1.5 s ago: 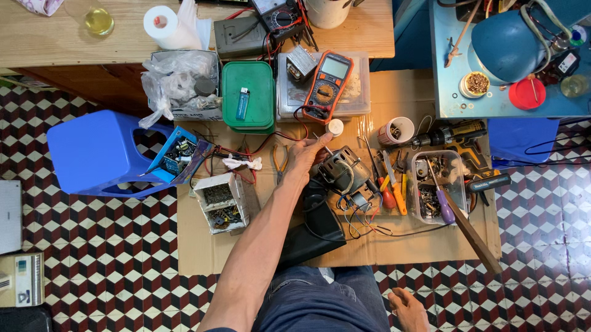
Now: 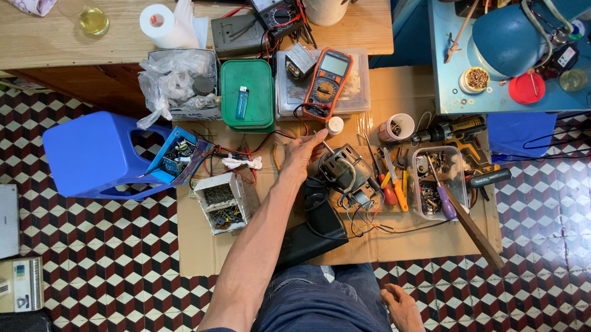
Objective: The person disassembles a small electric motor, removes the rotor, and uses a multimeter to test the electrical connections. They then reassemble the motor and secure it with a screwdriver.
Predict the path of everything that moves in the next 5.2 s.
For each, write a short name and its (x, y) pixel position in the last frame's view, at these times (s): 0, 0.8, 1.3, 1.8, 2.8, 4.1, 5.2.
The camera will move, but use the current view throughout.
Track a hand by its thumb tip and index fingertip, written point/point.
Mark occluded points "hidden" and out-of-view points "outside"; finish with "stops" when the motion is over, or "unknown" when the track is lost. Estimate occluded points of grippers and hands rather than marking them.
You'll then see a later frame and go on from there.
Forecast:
electric fan motor with attached black plastic base: (343, 171) (343, 171) (343, 171) (340, 172) (394, 223) (296, 265) (300, 286)
left hand: (324, 133)/(320, 138) (324, 133)/(318, 137) (319, 135)/(324, 135) (317, 199)/(307, 186) (360, 249)/(347, 219) (289, 309)/(269, 272) outside/(331, 313)
right hand: (383, 290)/(387, 286) (379, 286)/(383, 281) (415, 236)/(413, 227) (356, 154)/(365, 148) (438, 195)/(407, 188) (262, 310)/(244, 305) outside/(352, 312)

